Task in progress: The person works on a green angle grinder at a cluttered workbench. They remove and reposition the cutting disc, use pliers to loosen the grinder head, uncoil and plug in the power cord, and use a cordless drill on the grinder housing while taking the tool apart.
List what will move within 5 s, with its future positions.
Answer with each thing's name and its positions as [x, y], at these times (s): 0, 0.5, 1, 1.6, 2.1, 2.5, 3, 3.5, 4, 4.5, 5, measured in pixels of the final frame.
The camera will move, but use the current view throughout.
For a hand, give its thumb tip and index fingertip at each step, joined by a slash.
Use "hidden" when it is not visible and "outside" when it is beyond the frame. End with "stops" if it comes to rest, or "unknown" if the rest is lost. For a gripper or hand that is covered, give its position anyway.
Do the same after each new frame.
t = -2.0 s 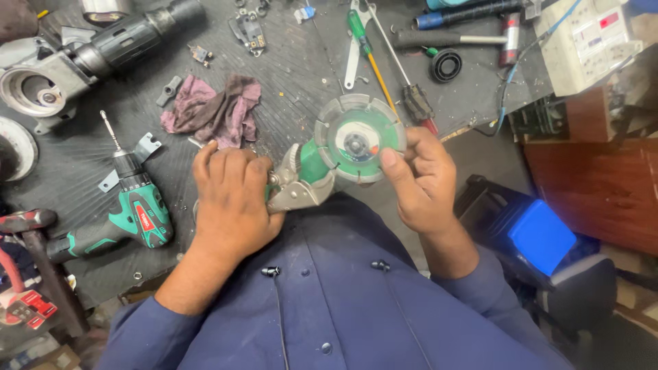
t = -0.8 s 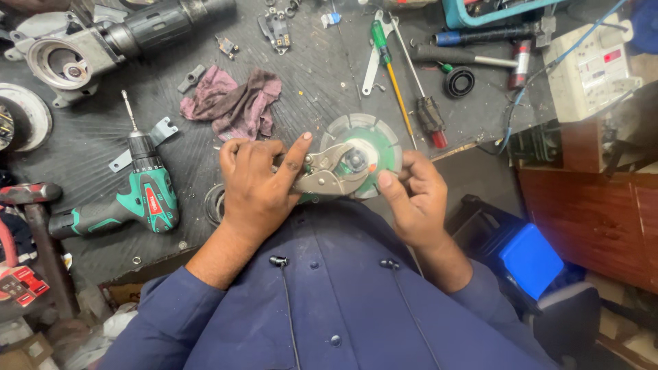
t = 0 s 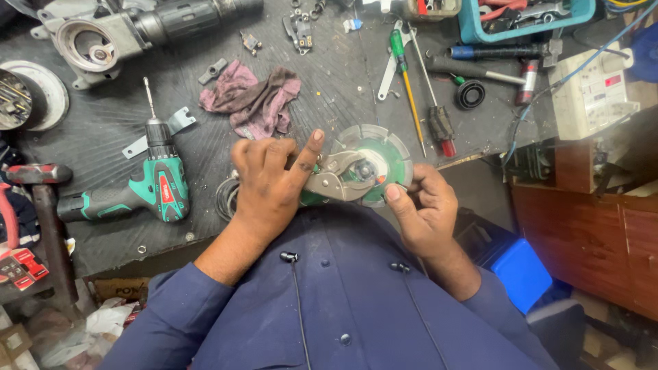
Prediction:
green angle grinder: [311, 196] [313, 196] [316, 196] [314, 198] [312, 196] [306, 195] [326, 178] [355, 134] [317, 159] [337, 157] [336, 152]
green and silver cutting disc: [369, 165] [376, 163] [375, 165] [373, 167] [368, 170] [365, 169] [379, 136] [381, 119] stops
silver locking pliers: [315, 179] [319, 174] [324, 174] [323, 177] [316, 174] [311, 169] [329, 144] [366, 158] [370, 169] [379, 169] [379, 166]
small metal lock nut: [365, 170] [371, 167] [370, 168] [368, 171] [363, 175] [358, 174] [378, 140] [384, 121] stops
left hand: [303, 164]/[321, 133] [303, 155]/[323, 127] [307, 157]/[315, 141] [308, 162]/[319, 140] [301, 151]/[307, 142] [299, 148]/[309, 131] [318, 137]/[325, 119] [385, 167]/[355, 142] [332, 200]/[334, 177] [346, 202]/[347, 187] [332, 186]/[317, 155]
right hand: [391, 189]/[392, 177] [397, 187]/[399, 171] [397, 188]/[398, 172] [396, 190]/[394, 176] [389, 193]/[388, 179] [382, 194]/[383, 182] [397, 154]/[391, 139] [386, 191]/[367, 170] [377, 186]/[347, 176] [378, 177]/[358, 183] [372, 170]/[359, 183]

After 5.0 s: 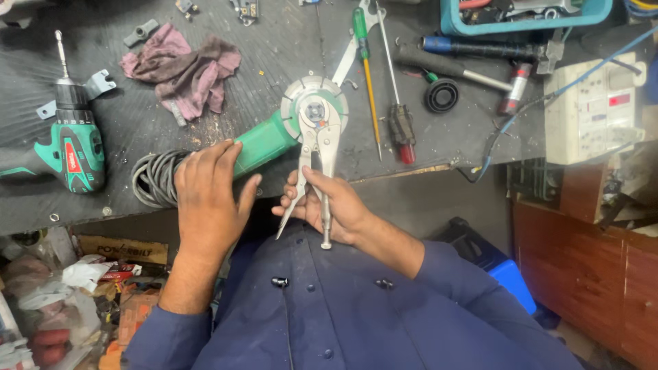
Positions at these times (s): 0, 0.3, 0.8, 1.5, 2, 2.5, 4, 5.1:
green angle grinder: [262, 142] [262, 144] [264, 144] [277, 105] [231, 174] [242, 159] [206, 229] [239, 203]
green and silver cutting disc: [315, 109] [315, 109] [315, 109] [281, 79] [196, 166] [215, 149] [174, 255] [201, 234]
silver locking pliers: [316, 164] [316, 166] [320, 168] [291, 145] [187, 180] [204, 164] [161, 273] [197, 245]
left hand: [255, 179]/[235, 143] [250, 178]/[231, 136] [250, 176]/[232, 136] [253, 170]/[241, 121] [207, 191]/[192, 138] [229, 180]/[208, 136] [163, 289]/[155, 280] [198, 253]/[191, 253]
right hand: [307, 167]/[290, 180] [307, 170]/[292, 183] [305, 173]/[307, 189] [265, 165]/[271, 166] [242, 226]/[264, 175] [237, 165]/[224, 132] [191, 300]/[183, 258] [215, 277]/[210, 233]

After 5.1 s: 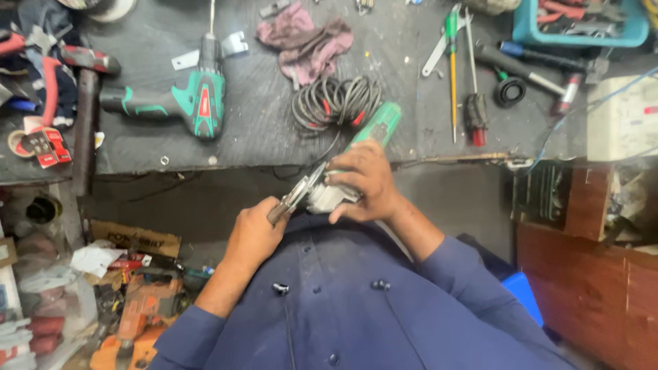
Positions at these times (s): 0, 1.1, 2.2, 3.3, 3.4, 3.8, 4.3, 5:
green angle grinder: [360, 152] [345, 177] [391, 167] [377, 110] [380, 105] [372, 107] [391, 104] [391, 104]
green and silver cutting disc: [311, 183] [293, 218] [416, 220] [442, 118] [445, 113] [436, 99] [463, 122] [466, 113]
silver locking pliers: [288, 201] [246, 270] [386, 165] [403, 115] [398, 111] [399, 84] [416, 67] [527, 102]
small metal lock nut: hidden hidden [412, 219] [453, 114] [452, 110] [454, 93] [463, 122] [465, 113]
left hand: [289, 208]/[280, 209] [246, 285]/[272, 260] [368, 85]/[373, 106] [349, 121]/[357, 96] [347, 118]/[347, 97] [365, 52]/[346, 59] [380, 54]/[355, 65] [460, 132]/[477, 101]
right hand: [325, 220]/[330, 177] [323, 189]/[326, 182] [408, 147]/[384, 160] [460, 113]/[456, 113] [464, 104]/[465, 106] [468, 89]/[454, 98] [499, 98]/[502, 83] [556, 84]/[526, 93]

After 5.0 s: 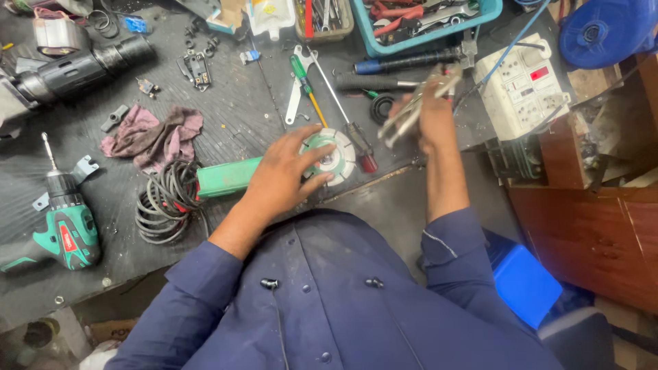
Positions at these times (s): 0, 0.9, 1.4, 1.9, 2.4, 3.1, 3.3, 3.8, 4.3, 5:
green and silver cutting disc: [327, 157] [328, 161] [328, 161] [327, 165] [329, 165] [328, 161] [327, 160] [315, 158] [297, 160] [296, 162]
small metal lock nut: [326, 158] [326, 160] [327, 160] [328, 161] [328, 159] [326, 157] [328, 158] [315, 158] [296, 160] [293, 162]
left hand: [328, 178]/[329, 145] [331, 171]/[318, 147] [327, 175]/[327, 146] [327, 174]/[326, 151] [334, 168]/[316, 150] [332, 164]/[317, 152] [330, 168]/[323, 147] [313, 172]/[312, 148] [300, 170]/[293, 149] [300, 170]/[285, 149]
right hand: [434, 79]/[415, 94] [350, 165]/[350, 155] [364, 163]/[351, 159] [374, 166]/[351, 166] [372, 181]/[349, 172] [362, 176]/[343, 167] [358, 174]/[342, 164] [335, 190]/[327, 160] [329, 180]/[316, 165] [329, 176]/[316, 164]

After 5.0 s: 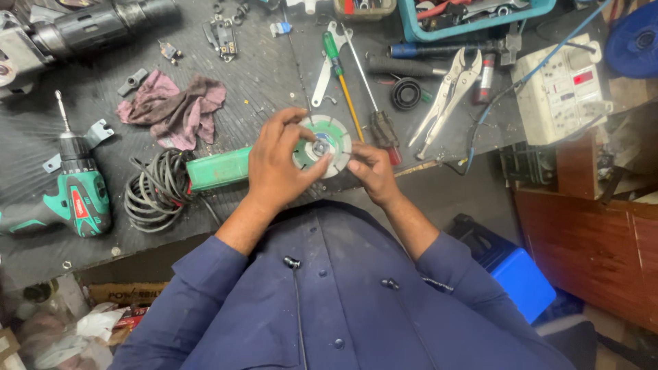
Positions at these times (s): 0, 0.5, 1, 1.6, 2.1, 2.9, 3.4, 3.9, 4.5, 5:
green angle grinder: [239, 166] [239, 166] [239, 166] [239, 166] [266, 159] [266, 157] [254, 160] [249, 166] stops
green and silver cutting disc: [321, 147] [319, 146] [318, 147] [306, 101] [283, 100] [284, 71] stops
small metal lock nut: [320, 148] [320, 147] [320, 149] [276, 92] [257, 92] [275, 56] stops
coiled black power cord: [157, 191] [157, 191] [157, 191] [157, 191] [157, 191] [157, 191] [191, 182] [187, 195] [189, 190] [169, 167]
left hand: [326, 156]/[314, 134] [313, 138]/[302, 123] [323, 163]/[317, 133] [300, 98]/[292, 75] [271, 92]/[261, 73] [242, 166]/[239, 147] [203, 207]/[123, 167] [154, 184]/[136, 144] [143, 177]/[156, 156] [139, 154]/[158, 142]
right hand: [352, 164]/[338, 150] [341, 160]/[339, 145] [339, 163]/[334, 145] [340, 138]/[339, 112] [323, 150]/[326, 125] [325, 154]/[324, 136] [325, 149]/[326, 139] [258, 249]/[260, 234] [256, 243]/[262, 235] [433, 319]/[437, 321]

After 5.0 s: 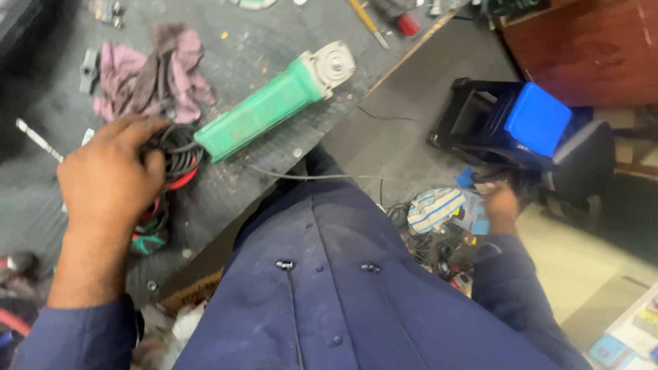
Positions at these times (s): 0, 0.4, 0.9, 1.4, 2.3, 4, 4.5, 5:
coiled black power cord: [173, 159] [136, 183] [159, 165] [156, 172] [187, 159] [175, 167] [160, 165] [166, 167]
left hand: [152, 149]/[162, 127] [271, 176]/[263, 119] [116, 228]/[99, 209] [54, 197]/[31, 181] [408, 73]/[406, 43] [399, 44]/[387, 31] [299, 110]/[268, 73] [297, 112]/[268, 83]
right hand: [482, 180]/[485, 181] [478, 185]/[474, 179] [407, 205]/[406, 207] [539, 183]/[530, 181] [446, 105]/[446, 98] [445, 10]/[435, 27] outside outside

